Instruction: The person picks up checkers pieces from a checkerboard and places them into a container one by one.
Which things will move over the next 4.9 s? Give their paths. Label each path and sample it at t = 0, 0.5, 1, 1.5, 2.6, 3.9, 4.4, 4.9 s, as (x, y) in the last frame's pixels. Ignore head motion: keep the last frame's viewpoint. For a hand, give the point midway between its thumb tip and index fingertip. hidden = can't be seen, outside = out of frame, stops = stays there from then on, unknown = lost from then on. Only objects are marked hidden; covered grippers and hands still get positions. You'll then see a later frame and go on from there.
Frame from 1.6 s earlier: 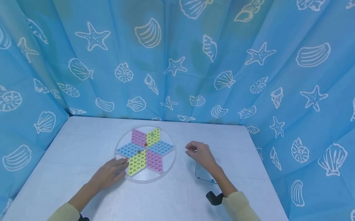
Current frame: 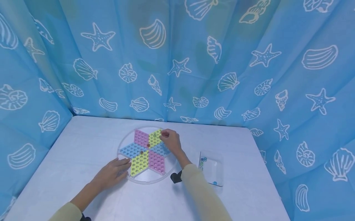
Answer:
green marble: (155, 136) (155, 136) (155, 136) (155, 136) (159, 135) (172, 144) (180, 153) (190, 159)
right hand: (164, 134) (160, 136) (159, 135) (159, 134) (163, 134) (175, 143) (182, 152) (192, 159)

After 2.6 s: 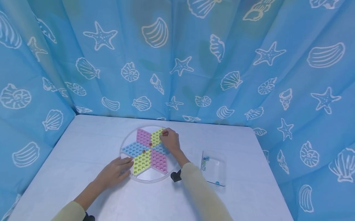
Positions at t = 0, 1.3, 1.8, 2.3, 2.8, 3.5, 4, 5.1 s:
green marble: (161, 134) (174, 143) (182, 153) (192, 159) (205, 165) (208, 170) (206, 173) (204, 174)
right hand: (165, 133) (177, 142) (185, 152) (195, 158) (207, 164) (210, 169) (208, 171) (205, 172)

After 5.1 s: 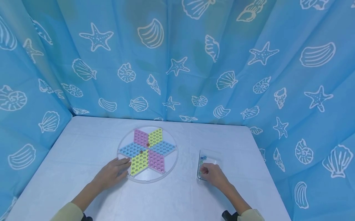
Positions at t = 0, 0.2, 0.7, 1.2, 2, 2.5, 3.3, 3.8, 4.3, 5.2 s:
right hand: (203, 171) (202, 171) (202, 171) (203, 171) (204, 159) (191, 154) (170, 145) (162, 141) (156, 140) (154, 142)

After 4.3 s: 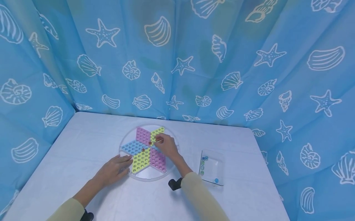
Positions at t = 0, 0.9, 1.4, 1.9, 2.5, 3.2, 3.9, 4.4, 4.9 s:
red marble: (150, 143) (150, 143) (150, 142) (150, 141) (151, 137) (160, 136) (174, 143) (196, 153) (209, 162)
right hand: (158, 139) (156, 141) (154, 142) (154, 141) (155, 138) (163, 137) (178, 142) (198, 153) (210, 161)

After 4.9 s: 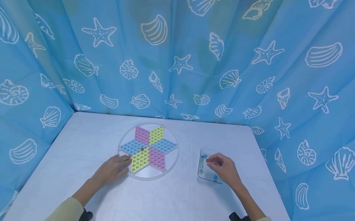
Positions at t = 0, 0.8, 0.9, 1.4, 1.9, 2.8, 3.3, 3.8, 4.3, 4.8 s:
red marble: (207, 160) (208, 165) (207, 166) (206, 169) stops
right hand: (209, 160) (209, 165) (208, 165) (208, 167) (207, 167) (206, 166) (207, 161) (200, 153) (185, 150) (171, 148)

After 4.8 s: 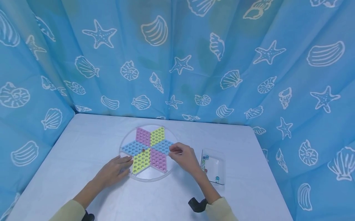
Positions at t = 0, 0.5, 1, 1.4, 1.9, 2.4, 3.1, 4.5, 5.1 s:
brown marble: (143, 150) (143, 150) (143, 150) (143, 150) (143, 150) (143, 151) (146, 150) (168, 145) (180, 146)
right hand: (173, 149) (161, 148) (154, 149) (151, 149) (149, 149) (148, 150) (150, 150) (171, 144) (183, 145)

